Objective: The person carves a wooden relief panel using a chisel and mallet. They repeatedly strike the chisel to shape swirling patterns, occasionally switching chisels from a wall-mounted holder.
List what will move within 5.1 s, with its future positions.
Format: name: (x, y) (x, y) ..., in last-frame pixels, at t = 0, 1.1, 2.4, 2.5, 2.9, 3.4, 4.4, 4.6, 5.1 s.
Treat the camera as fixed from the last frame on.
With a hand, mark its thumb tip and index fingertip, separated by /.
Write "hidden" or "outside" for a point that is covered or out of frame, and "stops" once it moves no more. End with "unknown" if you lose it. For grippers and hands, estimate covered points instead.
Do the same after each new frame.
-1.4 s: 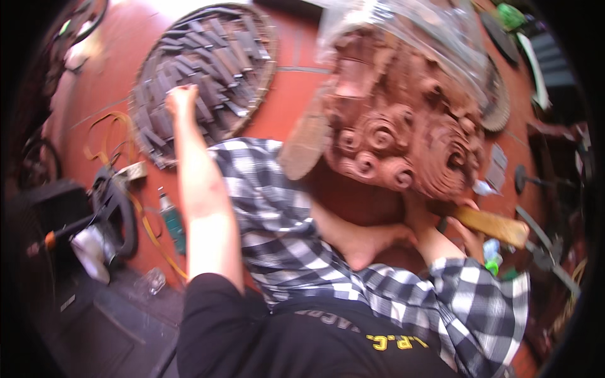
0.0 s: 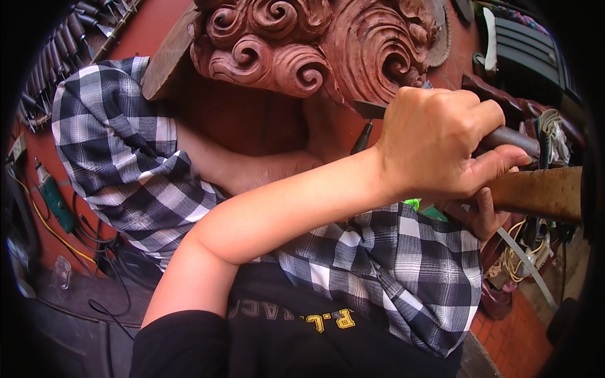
wooden mallet: (527, 192) (542, 213) (537, 190) (539, 175) (531, 168) (498, 162) (412, 164) (412, 145) (405, 159)
wide chisel with dark wooden handle: (493, 138) (500, 187) (497, 127) (497, 127) (495, 125) (472, 183) hidden hidden hidden
chisel with reddish-brown wooden handle: hidden hidden hidden hidden hidden hidden hidden (69, 64) (245, 121)
left hand: (516, 168)/(481, 135) (499, 206)/(512, 163) (512, 156)/(505, 110) (511, 151)/(504, 107) (508, 148)/(502, 105) (472, 196)/(475, 159) (64, 55)/(62, 65) (74, 48)/(66, 67) (214, 95)/(260, 64)
right hand: (483, 188)/(494, 163) (489, 205)/(500, 171) (487, 178)/(500, 173) (488, 175)/(498, 173) (486, 170)/(490, 173) (435, 154)/(446, 149) (372, 149)/(389, 134) (369, 134)/(384, 121) (358, 148)/(372, 125)

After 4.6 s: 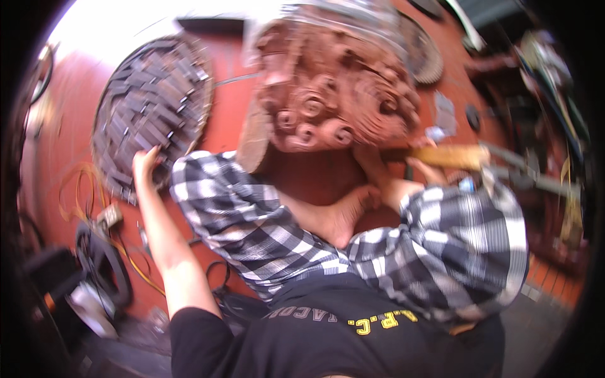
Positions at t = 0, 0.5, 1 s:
wooden mallet: (444, 156) (441, 169) (460, 205)
chisel with reddish-brown wooden handle: (157, 156) (319, 172) (400, 211)
left hand: (159, 144)/(154, 158) (298, 162)/(317, 140) (396, 223)/(406, 197)
right hand: (410, 162)/(417, 147) (403, 175)/(408, 154) (425, 195)/(437, 184)

